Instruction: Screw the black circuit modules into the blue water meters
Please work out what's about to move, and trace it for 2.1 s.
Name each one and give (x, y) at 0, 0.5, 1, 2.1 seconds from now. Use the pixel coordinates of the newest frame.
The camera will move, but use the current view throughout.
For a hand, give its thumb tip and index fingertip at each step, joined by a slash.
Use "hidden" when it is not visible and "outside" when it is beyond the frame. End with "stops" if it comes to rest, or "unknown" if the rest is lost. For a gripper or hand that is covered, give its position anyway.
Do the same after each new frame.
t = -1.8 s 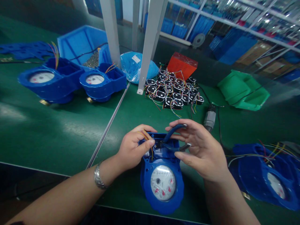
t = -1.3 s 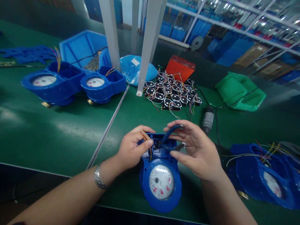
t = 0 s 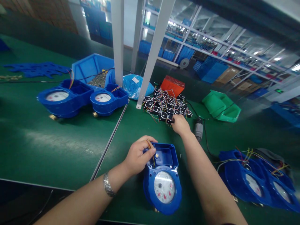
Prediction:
black circuit module with wires: (171, 119) (170, 123) (169, 126) (168, 156)
left hand: (154, 149)/(154, 153) (154, 148)/(157, 150) (152, 149)/(160, 138) (148, 154)/(154, 153)
right hand: (172, 123)/(173, 120) (169, 127)/(171, 121) (167, 130)/(169, 124) (170, 162)/(165, 154)

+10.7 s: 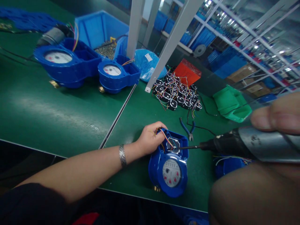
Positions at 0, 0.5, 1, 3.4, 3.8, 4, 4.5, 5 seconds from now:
blue water meter: (169, 164) (169, 164) (167, 164) (223, 164) stops
blue water meter: hidden hidden hidden hidden hidden (114, 129) (161, 157) (171, 162)
blue-handled cutting pliers: (188, 130) (188, 130) (188, 130) (188, 130) (188, 130) (188, 130) (189, 128) (182, 129)

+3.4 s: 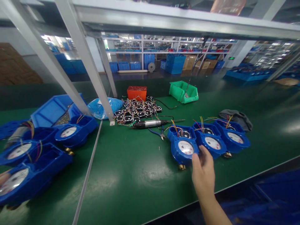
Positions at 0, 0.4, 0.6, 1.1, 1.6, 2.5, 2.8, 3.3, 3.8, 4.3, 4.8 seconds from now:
blue water meter: hidden hidden (81, 176) (129, 172) (127, 171) (124, 171) (122, 171) (121, 171) stops
blue-handled cutting pliers: (158, 133) (158, 133) (158, 133) (156, 131) (152, 135) (150, 142) (155, 152) (155, 150) (154, 149) (123, 145) (123, 146)

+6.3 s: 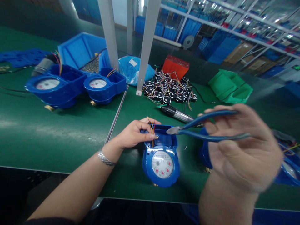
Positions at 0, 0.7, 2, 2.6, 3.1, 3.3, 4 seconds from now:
blue-handled cutting pliers: (202, 127) (183, 142) stops
black circuit module with wires: hidden hidden (159, 115) (167, 134) (168, 136) (165, 137) (163, 138)
left hand: (156, 138)/(155, 140) (158, 137)/(155, 139) (148, 121)/(146, 114) (143, 126)/(148, 123) (145, 124)/(147, 124) (145, 124)/(147, 125) (154, 128)/(152, 116)
right hand: (209, 136)/(231, 108) (176, 117)/(177, 113) (160, 123)/(160, 112) (170, 143)/(164, 132) (170, 143)/(162, 134) (170, 143)/(162, 137) (176, 114)/(179, 112)

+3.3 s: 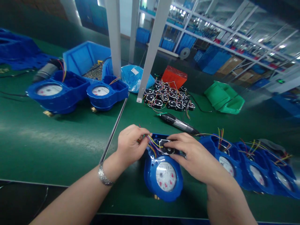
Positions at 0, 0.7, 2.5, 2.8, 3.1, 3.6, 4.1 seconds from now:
silver and black electric screwdriver: (179, 124) (177, 122) hidden hidden hidden (262, 105) (250, 97)
left hand: (148, 135)/(149, 135) (156, 138)/(154, 125) (169, 153)/(170, 145) stops
right hand: (172, 154)/(164, 147) (175, 123)/(178, 121) unknown

